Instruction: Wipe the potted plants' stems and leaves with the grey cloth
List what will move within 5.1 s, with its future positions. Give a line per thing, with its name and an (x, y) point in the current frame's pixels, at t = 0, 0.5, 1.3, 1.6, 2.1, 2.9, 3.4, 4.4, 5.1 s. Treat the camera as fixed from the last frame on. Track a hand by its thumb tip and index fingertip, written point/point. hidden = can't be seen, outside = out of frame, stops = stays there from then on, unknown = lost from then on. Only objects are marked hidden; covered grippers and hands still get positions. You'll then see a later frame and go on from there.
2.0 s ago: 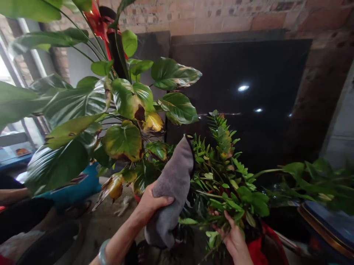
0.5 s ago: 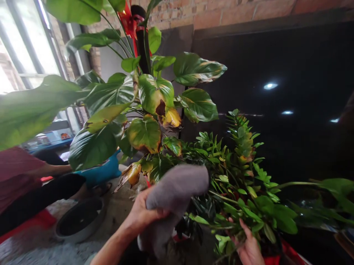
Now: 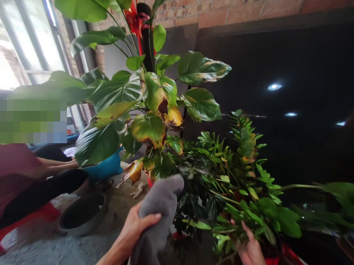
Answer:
grey cloth: (158, 217) (173, 235) (165, 205) (185, 225) (189, 209) (197, 191) (165, 223) (166, 231) (200, 237)
left hand: (162, 215)/(159, 208) (170, 251)/(172, 243) (168, 198)/(164, 191) (185, 247)/(185, 233) (191, 215)/(193, 205) (188, 203)/(187, 186) (169, 223)/(167, 217) (171, 220)/(169, 222) (190, 259)/(193, 240)

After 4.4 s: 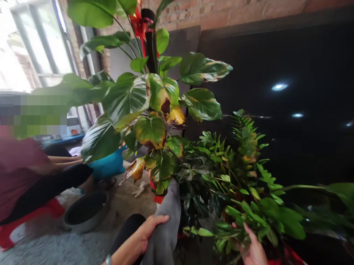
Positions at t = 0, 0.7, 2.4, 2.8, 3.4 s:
grey cloth: (166, 227) (199, 233) (193, 238) (185, 234) (191, 232)
left hand: (171, 216)/(169, 219) (189, 253)/(192, 235) (188, 242)/(192, 229) (188, 230)/(192, 218) (186, 228)/(188, 218)

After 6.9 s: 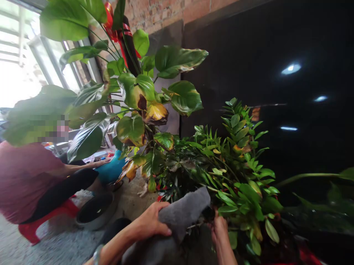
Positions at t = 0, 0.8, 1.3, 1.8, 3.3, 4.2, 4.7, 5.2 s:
grey cloth: (178, 219) (168, 188) (166, 195) (148, 196) (168, 236) (177, 179) (170, 184) (154, 189)
left hand: (170, 228)/(174, 216) (168, 195)/(169, 182) (162, 205)/(166, 190) (139, 204)/(146, 188) (157, 247)/(164, 232) (174, 191)/(176, 179) (163, 192)/(169, 180) (149, 190)/(152, 177)
right hand: (209, 203)/(214, 210) (213, 206)/(215, 206) (215, 208)/(217, 207) (216, 207)/(217, 207) (217, 208)/(219, 207) (216, 207)/(217, 208) (216, 211)/(218, 210) (217, 211)/(218, 210)

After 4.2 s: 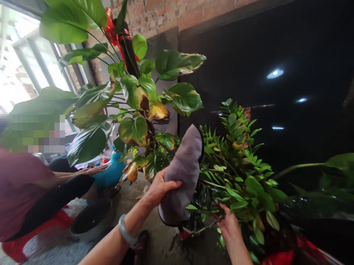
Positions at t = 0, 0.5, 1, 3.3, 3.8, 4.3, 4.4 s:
grey cloth: (183, 177) (176, 181) (161, 188) (168, 207) (182, 225) (183, 225) (178, 219)
left hand: (181, 187)/(181, 176) (171, 189)/(174, 178) (156, 188)/(158, 176) (160, 209)/(152, 191) (165, 232)/(171, 212) (170, 228)/(175, 213) (162, 221)/(170, 204)

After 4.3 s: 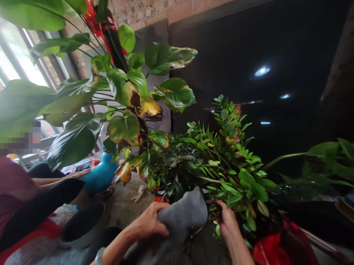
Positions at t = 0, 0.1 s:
grey cloth: (180, 222) (175, 217)
left hand: (167, 226)/(172, 211) (158, 220)/(165, 203)

